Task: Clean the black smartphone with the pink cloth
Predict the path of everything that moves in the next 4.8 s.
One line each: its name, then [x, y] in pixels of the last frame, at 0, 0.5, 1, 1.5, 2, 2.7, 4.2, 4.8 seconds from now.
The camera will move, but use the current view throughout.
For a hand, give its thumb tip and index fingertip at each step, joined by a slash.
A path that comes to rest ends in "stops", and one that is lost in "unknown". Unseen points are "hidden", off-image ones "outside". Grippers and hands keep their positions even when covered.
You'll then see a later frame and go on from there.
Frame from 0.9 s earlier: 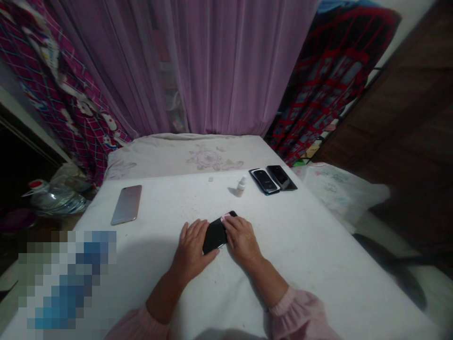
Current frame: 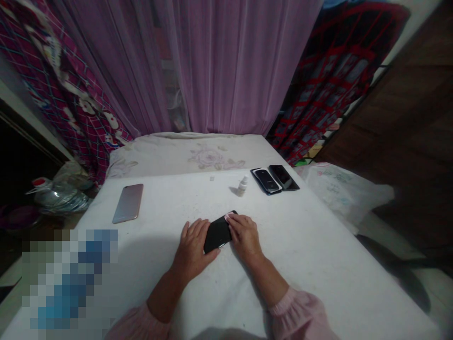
small pink cloth: [229, 216] [227, 218] [221, 220] [217, 221] [219, 219] [218, 219] [225, 216] [226, 215]
left hand: [214, 246]/[211, 224] [214, 246]/[211, 224] [214, 246]/[212, 224] [214, 246]/[211, 224] [214, 246]/[211, 224] [214, 247]/[211, 224] [204, 248]/[201, 228] [206, 239]/[207, 220]
right hand: [231, 225]/[224, 217] [230, 227]/[222, 218] [226, 229]/[217, 220] [223, 229]/[214, 220] [224, 226]/[216, 218] [223, 228]/[214, 220] [228, 225]/[221, 216] [231, 224]/[223, 214]

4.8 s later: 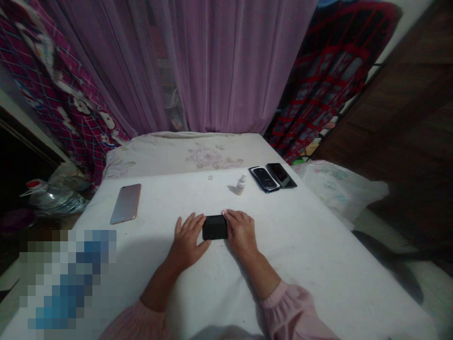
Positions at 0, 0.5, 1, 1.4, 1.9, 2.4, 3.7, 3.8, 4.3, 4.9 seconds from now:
small pink cloth: [225, 213] [203, 223] [227, 215] [214, 220] [226, 215] [232, 212] [233, 219] [234, 219] [230, 220] [218, 224]
left hand: [205, 238]/[207, 219] [206, 237]/[200, 208] [208, 239]/[200, 208] [209, 238]/[206, 218] [206, 237]/[201, 216] stops
right hand: [230, 222]/[222, 212] [208, 233]/[199, 223] [230, 225]/[223, 216] [220, 231]/[211, 219] [230, 228]/[221, 215] [236, 224]/[229, 212] [239, 231]/[229, 219] [239, 231]/[230, 218] [236, 233]/[225, 220] [224, 238]/[213, 226]

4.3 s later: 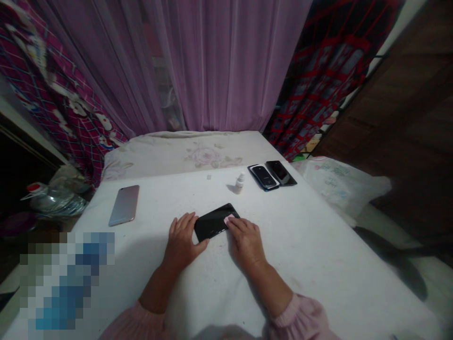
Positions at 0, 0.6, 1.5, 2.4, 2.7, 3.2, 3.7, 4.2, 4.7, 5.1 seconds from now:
small pink cloth: [229, 220] [216, 224] [228, 216] [215, 221] [205, 228] [205, 228] [203, 222] [206, 220] [212, 224] [210, 230]
right hand: [234, 233]/[224, 220] [222, 238]/[212, 226] [234, 230]/[223, 216] [220, 236]/[210, 222] [209, 242]/[200, 231] [210, 242]/[200, 231] [212, 231]/[199, 224] [214, 228]/[202, 222] [218, 233]/[207, 224] [218, 236]/[206, 230]

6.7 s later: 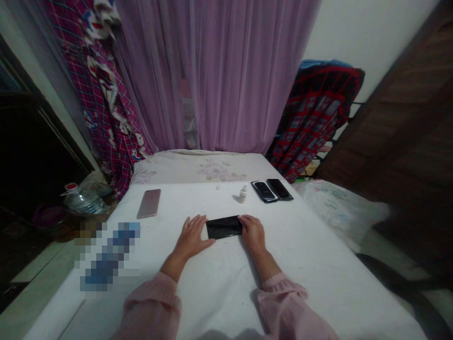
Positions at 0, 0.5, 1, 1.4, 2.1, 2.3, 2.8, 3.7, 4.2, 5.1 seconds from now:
black smartphone: [224, 227] [224, 218] [227, 236] [224, 236] [223, 235] [225, 234] [226, 233] [223, 229] [221, 225] [222, 218]
small pink cloth: [241, 218] [255, 220] [244, 218] hidden hidden hidden hidden [228, 224] [226, 223] [235, 214]
left hand: [212, 239]/[209, 219] [211, 218]/[212, 222] [212, 226]/[210, 231] [219, 248]/[216, 226] [220, 243]/[217, 224] [220, 243]/[217, 224] [220, 244]/[217, 224] [217, 239]/[215, 222] [216, 235]/[211, 218] [214, 227]/[212, 212]
right hand: [243, 222]/[236, 217] [256, 217]/[253, 212] [247, 222]/[240, 215] [243, 227]/[233, 221] [239, 225]/[230, 220] [242, 226]/[233, 220] [243, 226]/[234, 220] [231, 229]/[223, 224] [230, 229]/[222, 223] [239, 221]/[231, 213]

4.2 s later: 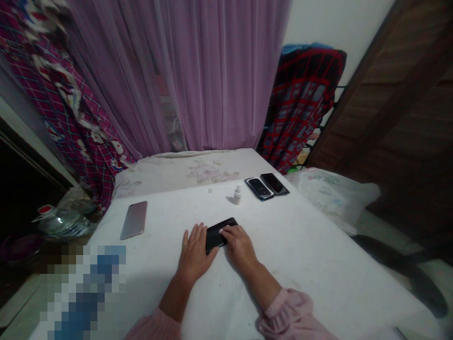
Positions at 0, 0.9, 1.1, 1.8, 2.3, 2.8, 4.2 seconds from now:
small pink cloth: [222, 231] [231, 220] [220, 228] [220, 231] [234, 225] [229, 215] [230, 215]
left hand: [213, 246]/[206, 228] [211, 237]/[206, 220] stops
right hand: [228, 237]/[218, 231] [237, 226]/[227, 219] [224, 234]/[215, 228] [222, 237]/[215, 234] [241, 230]/[231, 226] [233, 220]/[226, 216] [234, 220]/[226, 216]

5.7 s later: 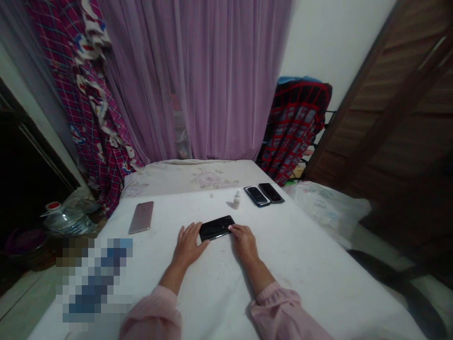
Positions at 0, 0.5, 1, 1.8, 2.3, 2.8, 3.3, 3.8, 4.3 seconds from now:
small pink cloth: [231, 228] [215, 229] [218, 229] [221, 230] [223, 215] [222, 216] [222, 215] [212, 223] [217, 220]
left hand: [204, 239]/[202, 224] [204, 240]/[202, 223] [202, 236]/[201, 222] [221, 241]/[211, 222] [218, 242]/[209, 220] [216, 242]/[210, 219] [198, 245]/[202, 222] [202, 239]/[198, 223] [206, 239]/[202, 223]
right hand: [236, 233]/[227, 228] [220, 234]/[211, 231] [233, 221]/[226, 220] [227, 232]/[219, 231] [227, 219]/[220, 218] [226, 220]/[219, 219] [226, 218]/[219, 216] [217, 226]/[208, 226] [222, 223]/[214, 222]

